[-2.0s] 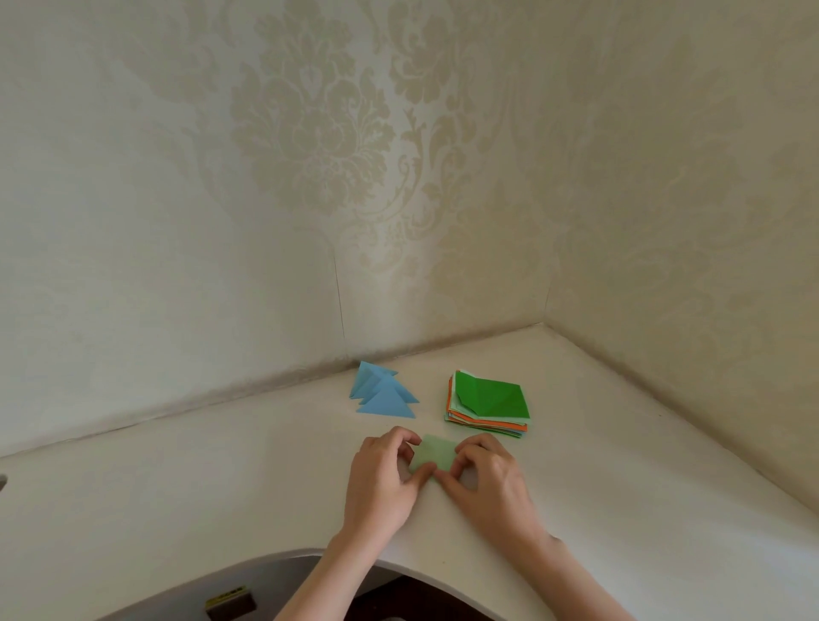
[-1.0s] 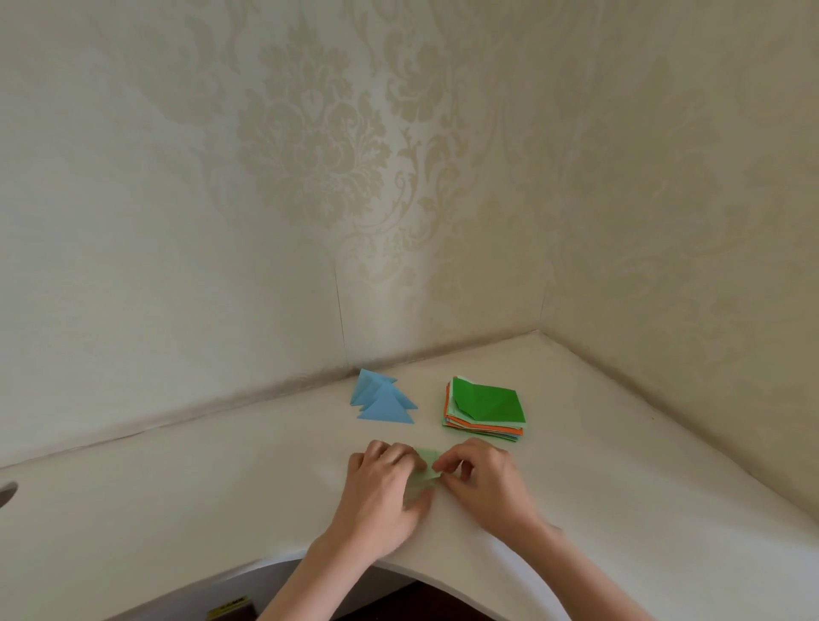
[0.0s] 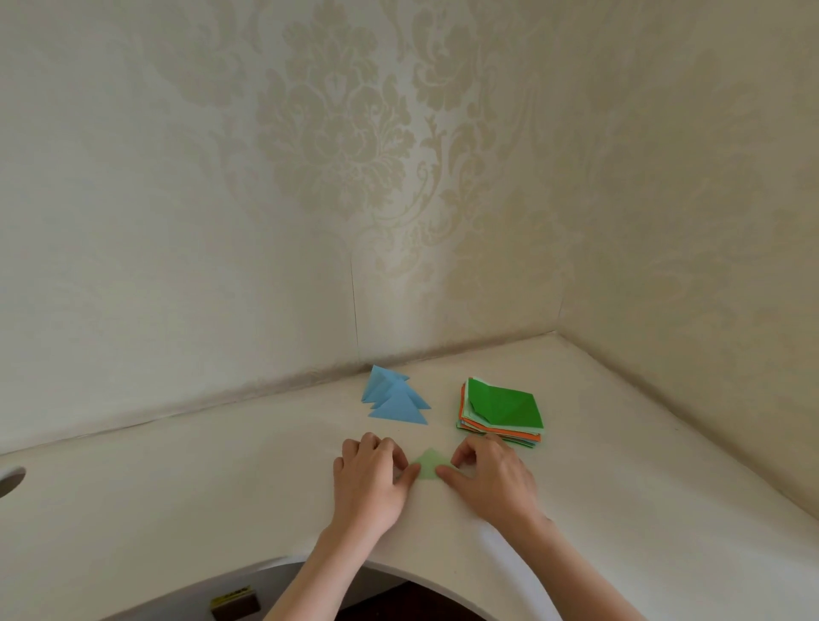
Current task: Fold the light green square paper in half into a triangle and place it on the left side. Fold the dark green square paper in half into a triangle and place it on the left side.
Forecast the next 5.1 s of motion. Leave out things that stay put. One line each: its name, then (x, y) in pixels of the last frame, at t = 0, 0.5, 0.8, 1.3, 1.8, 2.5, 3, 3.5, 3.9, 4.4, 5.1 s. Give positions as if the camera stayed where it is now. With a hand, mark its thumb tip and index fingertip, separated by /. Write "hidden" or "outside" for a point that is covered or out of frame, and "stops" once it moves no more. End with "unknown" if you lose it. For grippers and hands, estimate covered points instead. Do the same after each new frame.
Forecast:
light green paper: (431, 465) (429, 466) (431, 466) (406, 423) (399, 407) stops
dark green paper: (504, 406) (504, 406) (504, 406) (504, 406) (498, 397) (444, 455) (448, 467) (440, 472) (438, 468) (444, 474) (446, 474)
left hand: (420, 454)/(405, 455) (397, 451)/(406, 448) (425, 463)/(415, 439) (392, 421)/(390, 418) (386, 407)/(383, 403) (424, 483)/(427, 456) (430, 482)/(425, 484) (426, 484)/(428, 472) (393, 488)/(423, 468) (425, 488)/(432, 490) (442, 484)/(432, 457)
right hand: (435, 462)/(455, 458) (451, 468)/(457, 459) (451, 468)/(457, 462) (489, 420)/(495, 409) (486, 412)/(487, 405) (443, 488)/(449, 484) (439, 492)/(442, 484) (439, 493)/(443, 466) (434, 483)/(438, 482) (450, 493)/(454, 481) (443, 497)/(466, 504)

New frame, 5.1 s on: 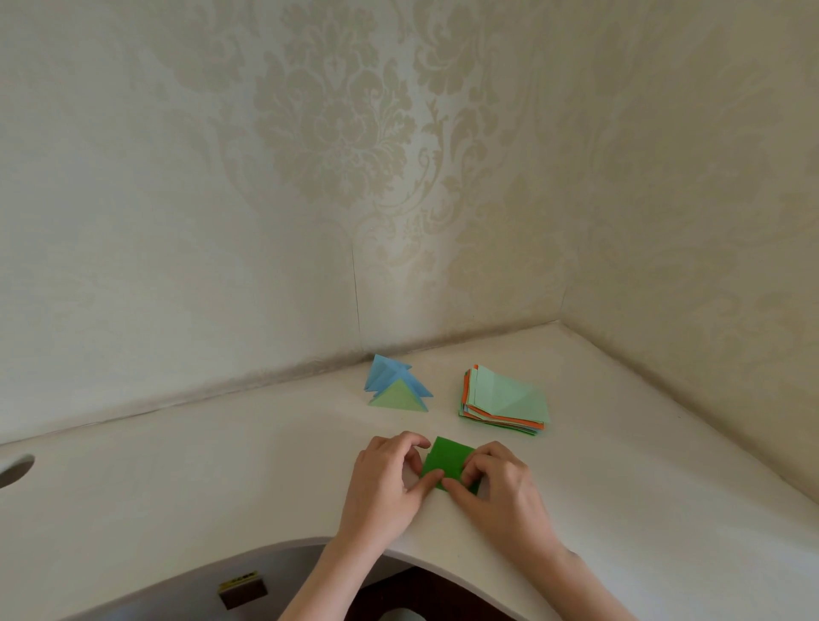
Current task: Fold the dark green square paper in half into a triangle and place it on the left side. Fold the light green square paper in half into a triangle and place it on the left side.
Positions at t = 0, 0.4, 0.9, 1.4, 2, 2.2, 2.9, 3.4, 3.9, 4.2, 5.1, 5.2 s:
dark green paper: (448, 461) (456, 465) (449, 476) (434, 464) (431, 459) (430, 463) (432, 462) (400, 402) (399, 400) stops
light green paper: (508, 397) (508, 397) (508, 397) (508, 397) (508, 397) (508, 397) (508, 397) (508, 397) (497, 392) (492, 393) (450, 451) (450, 450)
left hand: (444, 471)/(434, 445) (434, 466)/(433, 463) (434, 458)/(441, 456) (420, 485)/(415, 478) (425, 458)/(408, 464) (416, 455)/(406, 458) (427, 455)/(416, 432) (384, 399)/(385, 394) (382, 402)/(380, 394) (377, 397)/(370, 380) (438, 475)/(440, 470) (436, 476)/(440, 468)
right hand: (445, 483)/(468, 490) (456, 488)/(462, 450) (477, 477)/(458, 459) (443, 467)/(448, 461) (430, 457)/(458, 463) (438, 462)/(460, 456) (454, 466)/(463, 465) (487, 417)/(500, 394) (492, 430)/(492, 423) (506, 398)/(511, 399) (442, 478)/(450, 486) (440, 482)/(451, 486)

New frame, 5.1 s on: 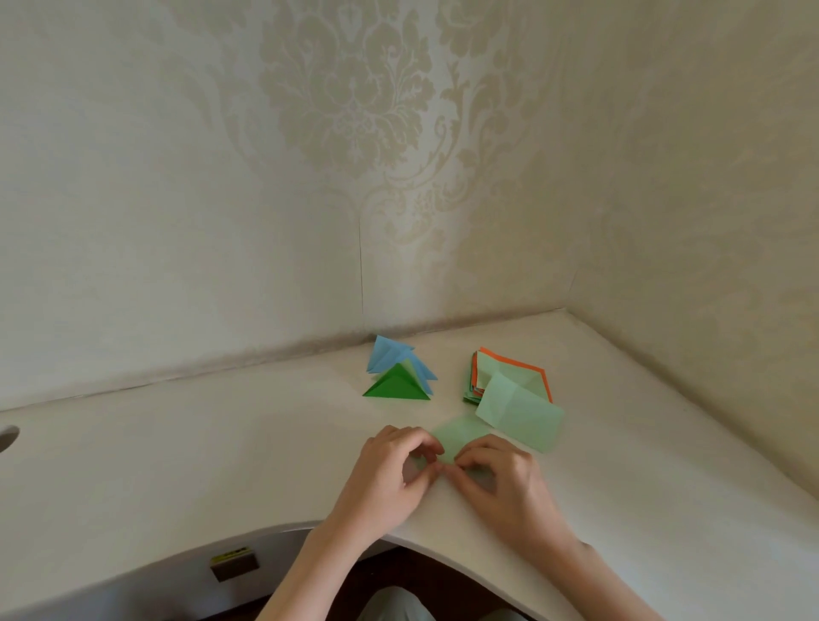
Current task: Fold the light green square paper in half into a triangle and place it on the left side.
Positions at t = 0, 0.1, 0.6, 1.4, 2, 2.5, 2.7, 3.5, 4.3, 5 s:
light green paper: (457, 438) (457, 437) (457, 438) (432, 443) (432, 433) (435, 440) (435, 441) (430, 445) (416, 435) (413, 443)
left hand: (442, 461)/(445, 456) (441, 463)/(445, 454) (440, 469)/(443, 451) (404, 466)/(428, 457) (431, 445)/(426, 423) (409, 445)/(418, 433) (406, 442)/(421, 444) (427, 464)/(417, 455) (408, 433)/(385, 435) (384, 438)/(385, 439)
right hand: (448, 465)/(454, 473) (445, 468)/(456, 473) (449, 480)/(454, 462) (444, 463)/(447, 460) (439, 451)/(450, 462) (446, 464)/(442, 438) (447, 457)/(442, 436) (452, 480)/(431, 426) (419, 437)/(440, 444) (437, 446)/(445, 438)

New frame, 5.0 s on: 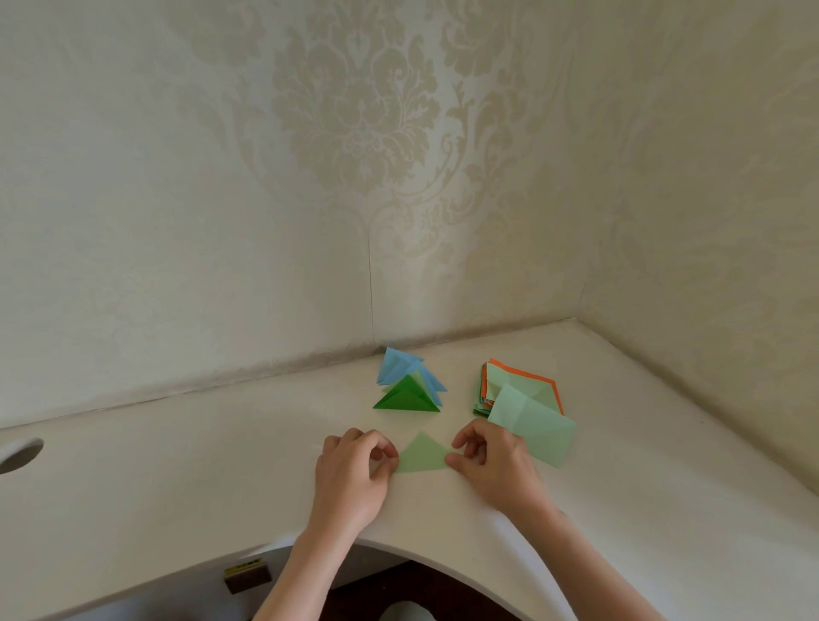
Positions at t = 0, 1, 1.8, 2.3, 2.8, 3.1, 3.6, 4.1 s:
light green paper: (424, 456) (426, 454) (405, 399) (401, 400) stops
light green paper: (532, 424) (532, 424) (487, 453) (449, 453) (453, 449) (455, 458) (453, 460) (437, 456)
left hand: (395, 451)/(396, 452) (419, 449)/(409, 421) (385, 397)/(389, 390) (386, 405)/(391, 395) (437, 463)/(431, 460) (443, 463)/(430, 460) (428, 457)/(433, 445) (408, 473)/(434, 449)
right hand: (447, 458)/(456, 450) (447, 455)/(453, 451) (465, 487)/(481, 450) (447, 478)/(447, 477) (445, 475)/(446, 466) (440, 468)/(445, 434) (448, 477)/(447, 450) (441, 458)/(446, 456)

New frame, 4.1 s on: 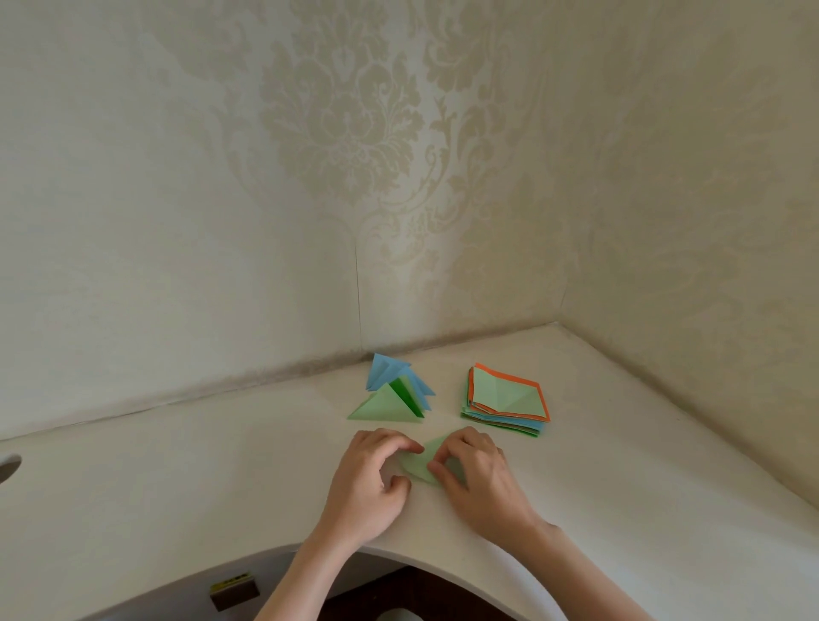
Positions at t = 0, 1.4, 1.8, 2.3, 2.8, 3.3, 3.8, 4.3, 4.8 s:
light green paper: (426, 460) (437, 451) (442, 456) (446, 465) (430, 461) (431, 455) (429, 461) (431, 457) (397, 431)
left hand: (398, 477)/(423, 452) (435, 466)/(424, 443) (418, 461)/(426, 457) (462, 481)/(438, 462) (411, 471)/(410, 472) (429, 455)/(405, 465) (407, 452)/(405, 454) (434, 453)/(417, 431) (381, 422)/(386, 413)
right hand: (430, 461)/(435, 460) (437, 469)/(456, 474) (448, 473)/(449, 435) (470, 471)/(455, 458) (441, 461)/(448, 454) (431, 456)/(457, 461) (447, 460)/(457, 456) (449, 458)/(453, 456) (482, 422)/(485, 412)

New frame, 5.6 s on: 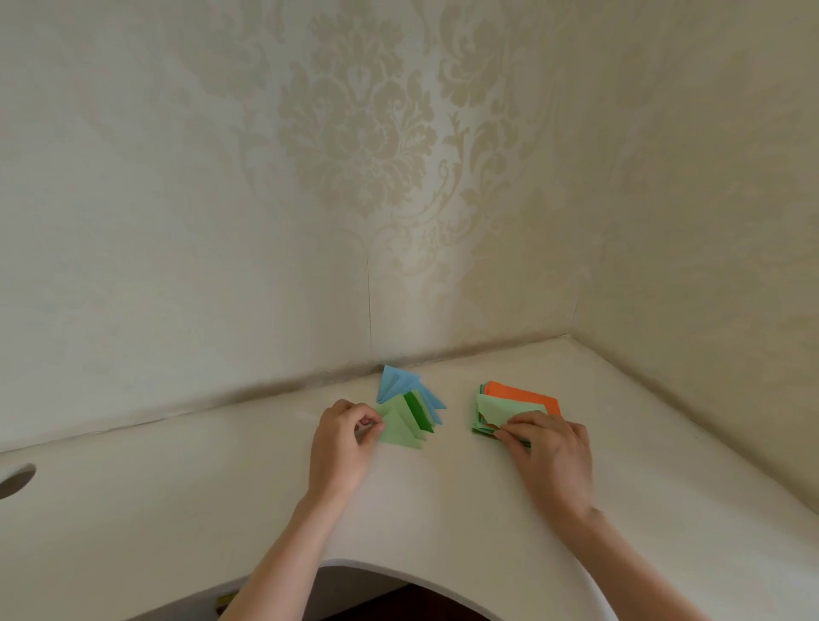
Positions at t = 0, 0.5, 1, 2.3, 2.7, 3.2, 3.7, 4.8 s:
light green paper: (504, 411) (468, 467) (467, 471) (458, 474) (465, 467) (464, 463) (471, 469) (449, 475)
left hand: (380, 428)/(381, 427) (436, 478)/(434, 470) (450, 474)/(455, 462) (429, 483)/(448, 480) (452, 482)/(453, 481) (466, 473)/(452, 452) (454, 475)/(449, 470) (433, 478)/(432, 472)
right hand: (503, 432)/(504, 435) (463, 491)/(464, 492) (451, 479)/(459, 448) (462, 488)/(466, 481) (471, 497)/(474, 494) (467, 485)/(483, 491) (474, 486)/(471, 439) (462, 472)/(471, 474)

